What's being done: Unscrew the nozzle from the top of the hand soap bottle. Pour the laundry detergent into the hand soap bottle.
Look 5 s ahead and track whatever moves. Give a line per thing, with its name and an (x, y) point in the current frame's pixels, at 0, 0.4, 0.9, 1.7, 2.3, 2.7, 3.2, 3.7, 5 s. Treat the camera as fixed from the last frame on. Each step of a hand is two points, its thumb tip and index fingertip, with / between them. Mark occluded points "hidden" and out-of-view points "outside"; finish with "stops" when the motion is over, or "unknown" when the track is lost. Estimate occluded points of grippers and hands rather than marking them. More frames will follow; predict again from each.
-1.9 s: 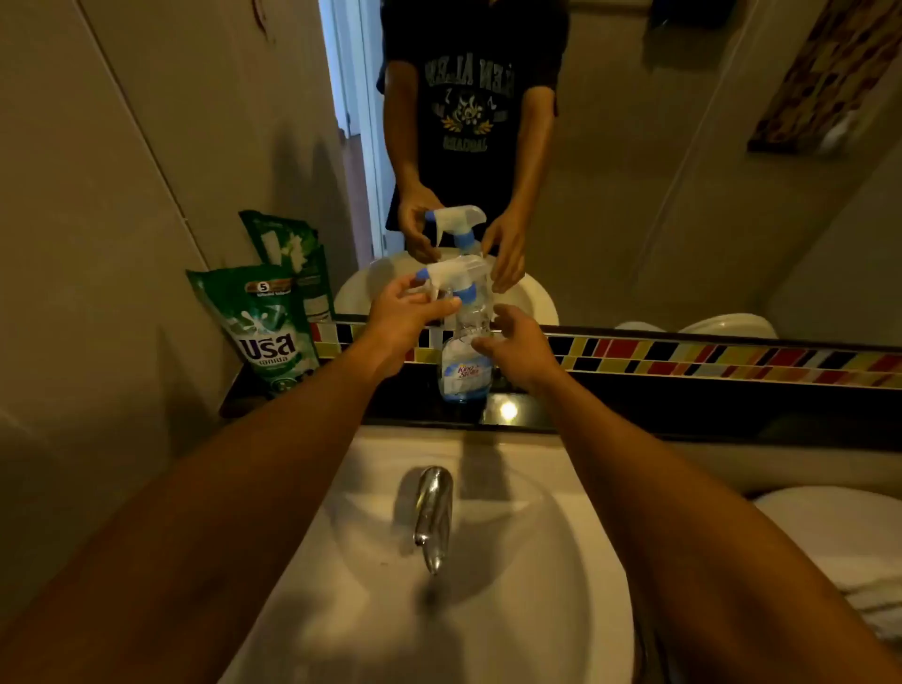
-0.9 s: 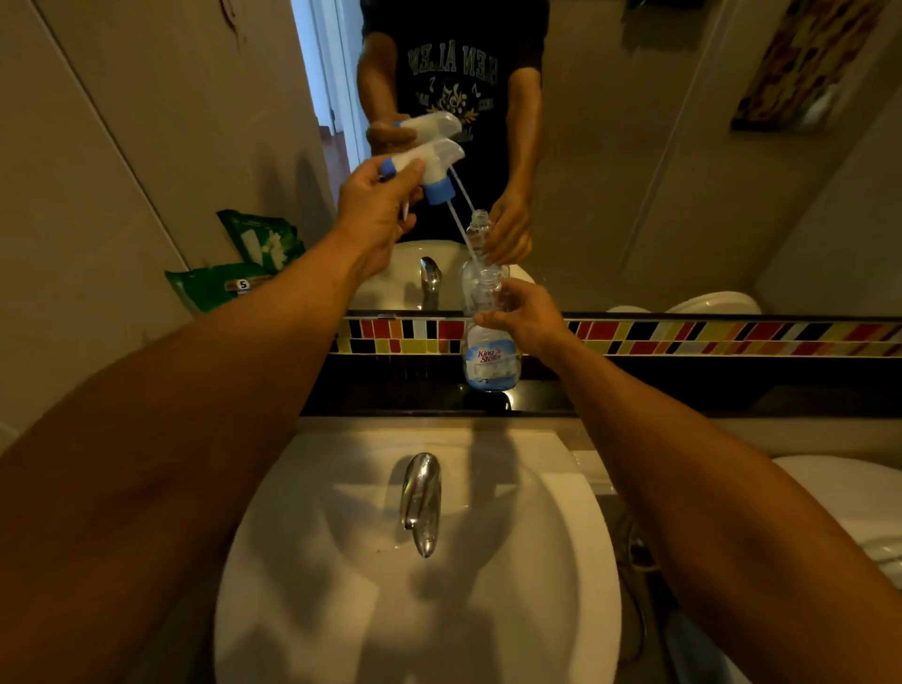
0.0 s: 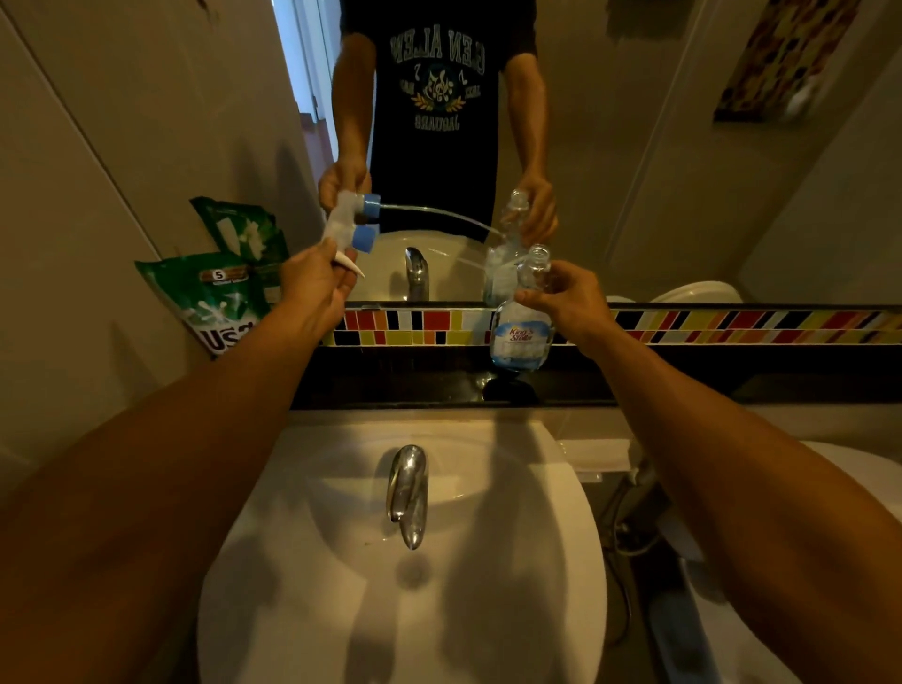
clear plastic bottle with blue label: (524, 320) (497, 321) (459, 338) stops
white and blue spray nozzle with tube: (345, 233) (364, 310) (377, 362) (382, 364) (382, 364) (382, 364) (382, 364) hidden hidden
green laundry detergent pouch: (211, 306) (211, 306) (211, 306) (211, 306) (211, 306) (211, 306) (20, 322) (136, 355) (339, 343)
left hand: (339, 239)/(343, 239) (360, 321)/(360, 318) (371, 371)/(364, 374) (338, 366)/(330, 363) (182, 362)/(175, 338) (148, 304)/(127, 276) (158, 281)/(163, 290) (236, 271)/(242, 267) (348, 223)/(351, 216)
right hand: (518, 295)/(524, 274) (495, 292)/(499, 273) (451, 315)/(457, 296) (455, 323)/(469, 311) (309, 355)/(313, 333) (276, 322)/(275, 298) (272, 313)/(262, 319) (343, 322)/(335, 322) (374, 364)/(421, 315)

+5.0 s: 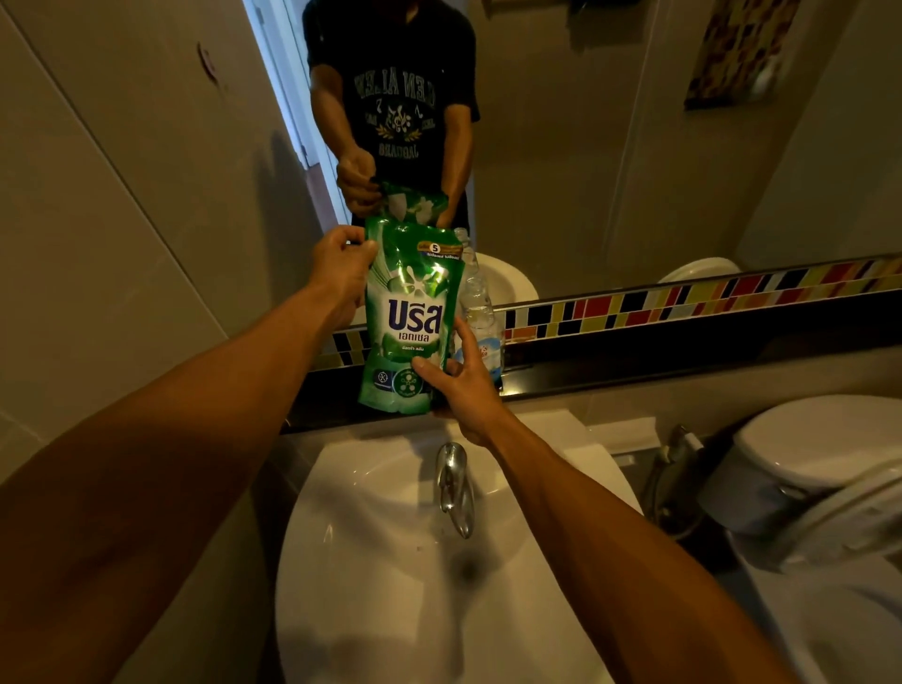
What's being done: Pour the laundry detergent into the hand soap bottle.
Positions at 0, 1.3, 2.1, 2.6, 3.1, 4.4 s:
green laundry detergent pouch: (413, 315) (410, 309) (409, 305) (406, 303) (403, 301) (401, 297)
left hand: (373, 244)/(375, 237) (401, 230)/(400, 216) (406, 224)/(403, 211) (405, 221)/(402, 207) (403, 217)/(401, 204) (403, 213)/(403, 197)
right hand: (411, 364)/(446, 318) (403, 362)/(447, 322) (400, 356)/(441, 319) (396, 353)/(440, 316) (392, 351)/(435, 315) (385, 346)/(424, 311)

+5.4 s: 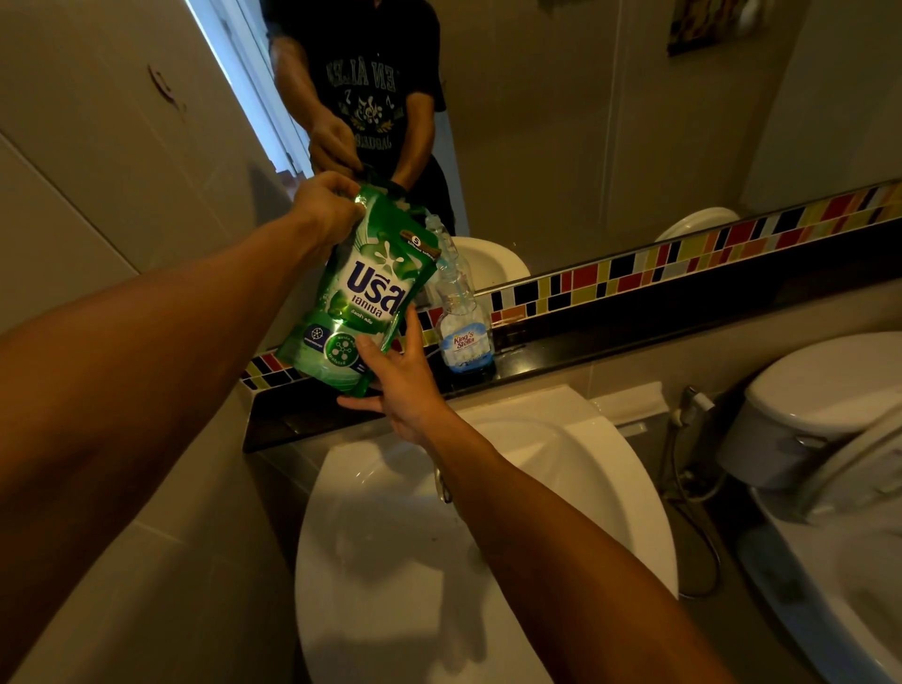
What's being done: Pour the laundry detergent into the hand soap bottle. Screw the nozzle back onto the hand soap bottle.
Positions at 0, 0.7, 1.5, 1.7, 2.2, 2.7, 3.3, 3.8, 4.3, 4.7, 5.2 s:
green laundry detergent pouch: (365, 292) (365, 290) (365, 291) (371, 294) (392, 314) (404, 342) (302, 338) (246, 356) (235, 355) stops
left hand: (363, 206)/(360, 186) (365, 204)/(362, 185) (367, 203)/(366, 184) (366, 207)/(363, 188) (363, 243)/(359, 231) (361, 293)/(359, 281) (253, 312)/(250, 306) (200, 346)/(198, 336) (192, 352)/(188, 343) (231, 383)/(209, 394) (367, 375)/(348, 369)
right hand: (354, 341)/(390, 300) (353, 339)/(389, 297) (355, 341)/(388, 300) (358, 344)/(392, 303) (393, 368)/(430, 315) (424, 394)/(448, 337) (365, 343)/(358, 336) (308, 357)/(301, 357) (296, 355)/(290, 352) (311, 376)/(314, 356) (419, 368)/(425, 351)

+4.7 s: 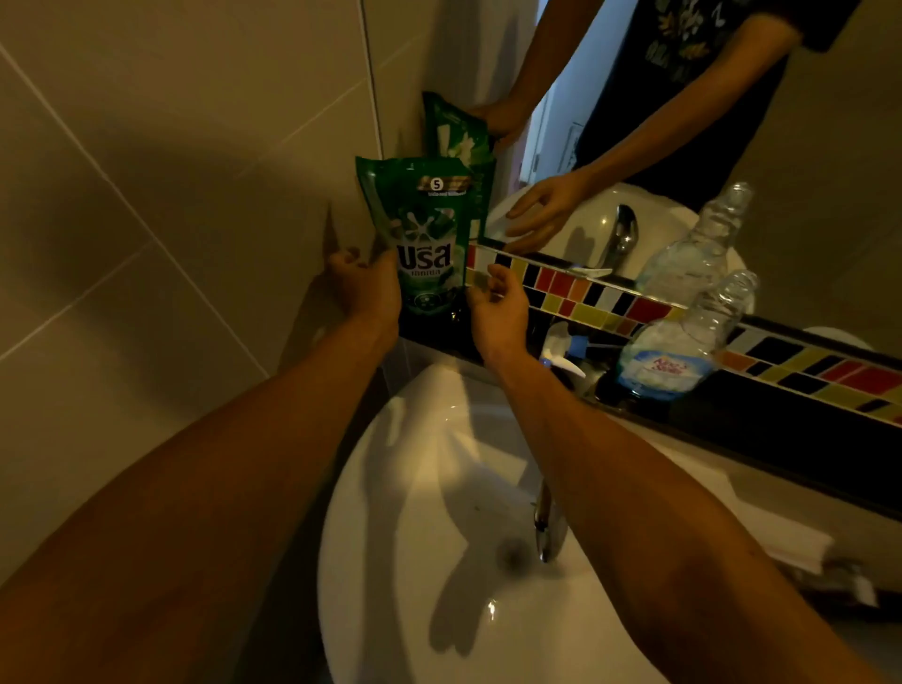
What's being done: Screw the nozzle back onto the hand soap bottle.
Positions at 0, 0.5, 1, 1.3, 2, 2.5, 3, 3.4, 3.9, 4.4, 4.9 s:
clear plastic bottle with blue label: (676, 354) (676, 354) (671, 349) (673, 348) (739, 393) (782, 434) (756, 429) (703, 398) (681, 400) (668, 407) (673, 412)
white and blue spray nozzle with tube: (561, 346) (561, 346) (566, 341) (565, 343) (542, 240) (574, 136) (606, 131) (718, 191) (721, 238) (704, 236) (715, 237)
left hand: (394, 255)/(365, 251) (535, 336)/(513, 313) (580, 354)/(557, 326) (572, 358)/(552, 339) (546, 258)/(536, 244) (583, 158)/(584, 127) (613, 159)/(606, 98) (700, 228)/(731, 151) (693, 273)/(729, 204) (726, 281)/(712, 203) (737, 284)/(719, 204)
right hand: (470, 294)/(484, 272) (604, 373)/(623, 357) (699, 342)/(751, 296) (691, 336)/(707, 304) (757, 366)/(774, 334) (779, 397)/(798, 360) (749, 394)/(767, 354) (703, 361)/(718, 315) (680, 359)/(692, 319) (667, 359)/(676, 324) (670, 365)/(683, 328)

